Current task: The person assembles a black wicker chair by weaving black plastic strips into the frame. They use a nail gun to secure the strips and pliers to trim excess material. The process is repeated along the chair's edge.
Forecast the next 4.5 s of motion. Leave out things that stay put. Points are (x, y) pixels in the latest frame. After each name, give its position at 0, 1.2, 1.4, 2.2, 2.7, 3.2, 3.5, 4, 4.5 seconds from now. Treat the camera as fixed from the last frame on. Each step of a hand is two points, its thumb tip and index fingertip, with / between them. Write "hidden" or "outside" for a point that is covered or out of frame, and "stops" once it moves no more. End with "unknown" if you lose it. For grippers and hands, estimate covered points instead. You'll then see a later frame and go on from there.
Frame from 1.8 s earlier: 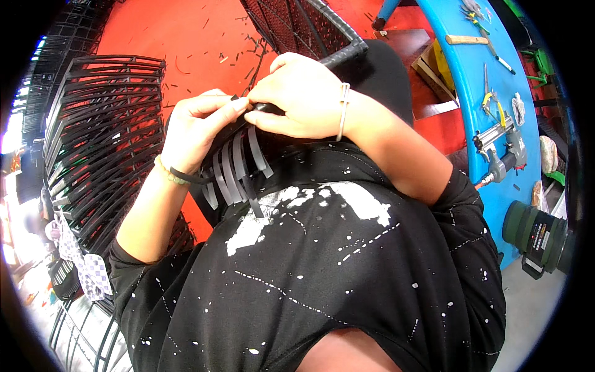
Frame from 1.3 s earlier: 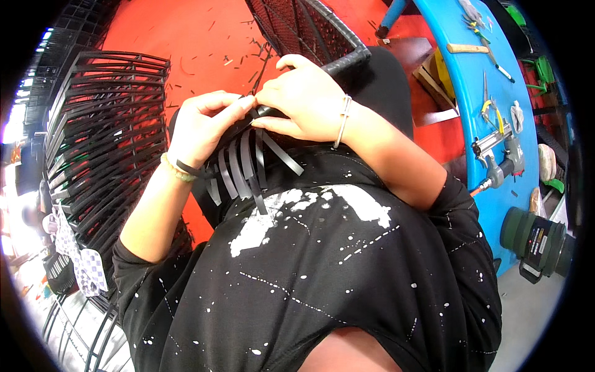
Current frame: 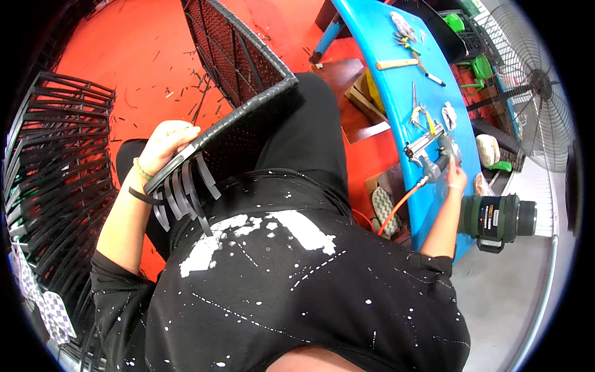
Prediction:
black wicker chair frame: (244, 104) (217, 105) (214, 104) (220, 101) (222, 99) stops
gray pneumatic nail gun: (437, 153) (432, 118) (295, 121) (230, 184) (239, 182) (240, 182) (240, 181) (246, 169) (244, 179)
left hand: (196, 130)/(187, 147) (197, 110)/(183, 130) (196, 106)/(185, 128) (193, 107)/(194, 124) (188, 106)/(188, 121) (186, 108)/(188, 117) (186, 107)/(186, 119) (187, 107)/(186, 122) (190, 107)/(182, 125)
right hand: (449, 157)/(446, 169) (457, 121)/(450, 105) (362, 132)/(365, 105) (286, 190)/(252, 156) (277, 186)/(252, 159) (274, 186)/(251, 157) (277, 185)/(251, 158) (283, 180)/(258, 145) (280, 183)/(251, 155)

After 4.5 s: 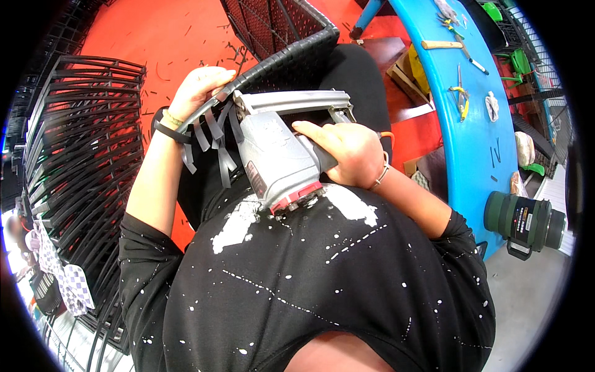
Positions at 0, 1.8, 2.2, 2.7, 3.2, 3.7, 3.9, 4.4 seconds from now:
black wicker chair frame: (270, 63) (278, 60) (278, 63) (282, 60) (271, 67) (265, 66) (261, 62) (257, 61)
gray pneumatic nail gun: (286, 149) (481, 121) (478, 145) (474, 133) stops
yellow-handled cutting pliers: (461, 96) (461, 96) (461, 96) (461, 96) (490, 88) (237, 48) (219, 71) (213, 79)
left hand: (230, 71)/(221, 89) (241, 98)/(232, 97) (239, 107)/(223, 99) (236, 105)/(219, 102) (252, 105)/(224, 99) (250, 106)/(223, 100) (252, 105)/(225, 95) (251, 106)/(224, 100)
right hand: (325, 157)/(297, 123) (482, 128)/(476, 122) (488, 145)/(477, 149) (461, 84)/(477, 102) (501, 76)/(494, 80) (335, 58)/(316, 3) (323, 62)/(286, 26) (315, 57)/(271, 34)

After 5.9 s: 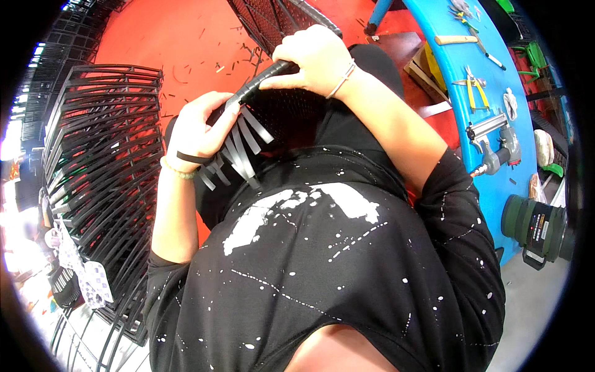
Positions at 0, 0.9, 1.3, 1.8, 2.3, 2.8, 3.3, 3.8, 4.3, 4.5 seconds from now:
black wicker chair frame: (274, 67) (299, 59) (301, 60) (301, 58) (293, 94) (293, 94) (293, 94) (293, 94) (291, 71) (286, 77)
left hand: (236, 108)/(235, 103) (245, 145)/(253, 119) (238, 112)/(258, 128) (233, 77)/(214, 130) (210, 70)/(201, 101) (209, 69)/(198, 101) (210, 70)/(200, 103) (212, 69)/(200, 103) (214, 67)/(234, 87) (217, 79)/(225, 76)
right hand: (272, 83)/(284, 60) (269, 131)/(277, 107) (268, 134)/(282, 108) (273, 137)/(280, 110) (309, 236)/(298, 244) (391, 336)/(386, 346) (411, 327)/(404, 335) (382, 323)/(372, 329) (278, 143)/(265, 131) (267, 138)/(253, 127)

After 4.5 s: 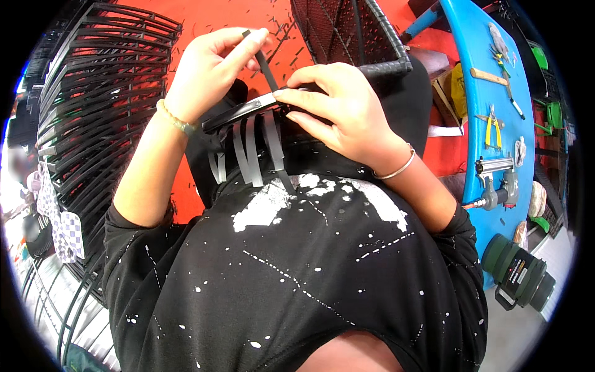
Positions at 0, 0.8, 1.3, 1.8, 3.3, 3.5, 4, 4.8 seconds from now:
black wicker chair frame: (330, 60) (325, 78) (325, 78) (327, 77) (334, 57) (337, 57) (342, 56) (341, 52)
left hand: (259, 39)/(266, 39) (264, 74)/(271, 65) (268, 86)/(275, 89) (266, 87)/(281, 91) (265, 118)/(270, 104) (267, 116)/(272, 102) (266, 118)/(268, 106) (269, 103)/(270, 97)
right hand: (297, 115)/(288, 100) (297, 144)/(284, 134) (297, 143)/(285, 136) (287, 129)/(283, 118) (287, 110)/(278, 95) (289, 111)/(283, 92) (285, 107)/(287, 82) (287, 107)/(286, 89)

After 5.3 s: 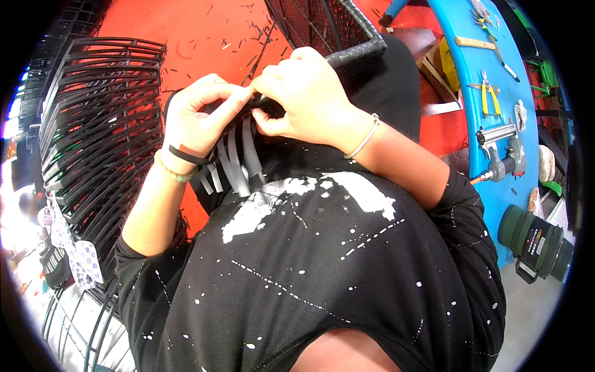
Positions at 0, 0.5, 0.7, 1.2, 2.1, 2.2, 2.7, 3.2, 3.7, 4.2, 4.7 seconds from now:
black wicker chair frame: (311, 45) (309, 41) (308, 41) (295, 71) (299, 69) (299, 69) (292, 52) (286, 45) (290, 45) (292, 44) (290, 50)
gray pneumatic nail gun: (504, 151) (504, 151) (504, 151) (504, 151) (507, 154) (508, 155) (525, 123) (289, 147) (295, 143) (295, 142) (503, 103)
left hand: (243, 97)/(245, 94) (255, 103)/(237, 105) (249, 96)/(243, 104) (249, 82)/(227, 100) (250, 81)/(235, 98) (251, 80)/(241, 98) (249, 63)/(248, 75) (245, 57)/(235, 74) (236, 58)/(227, 69) (237, 55)/(231, 69) (237, 61)/(216, 74)
right hand: (256, 113)/(265, 94) (263, 112)/(263, 93) (259, 111)/(263, 92) (314, 98)/(312, 66) (521, 158)/(510, 155) (519, 156)/(514, 152) (528, 121)/(522, 107) (352, 145)/(317, 107) (336, 155)/(309, 115) (339, 150)/(311, 115) (482, 108)/(482, 90)

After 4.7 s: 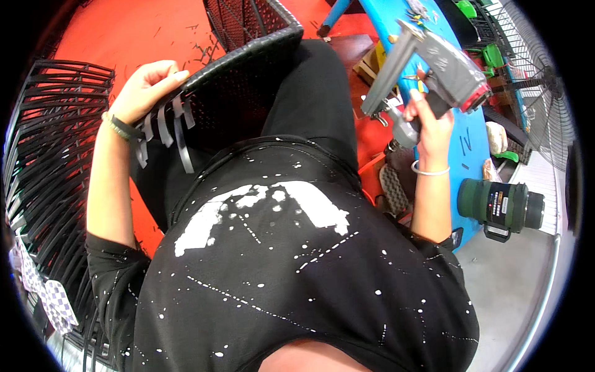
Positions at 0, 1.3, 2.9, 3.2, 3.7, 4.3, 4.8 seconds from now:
black wicker chair frame: (232, 63) (238, 61) (217, 60) (227, 64) (237, 63) (224, 66) (240, 91)
gray pneumatic nail gun: (432, 79) (441, 124) stops
yellow-handled cutting pliers: hidden (425, 84) (202, 68) (249, 31) (432, 90) stops
left hand: (184, 76)/(165, 89) (200, 121)/(181, 103) (206, 117)/(184, 99) (202, 116)/(181, 102) (192, 103)/(186, 102) (190, 118)/(185, 103) (203, 110)/(218, 104)
right hand: (416, 93)/(416, 79) (414, 88)/(436, 98) (257, 62)/(232, 32) (285, 49)/(289, 9) (427, 101)/(447, 102) (221, 88)/(237, 61) (229, 117)/(246, 89)

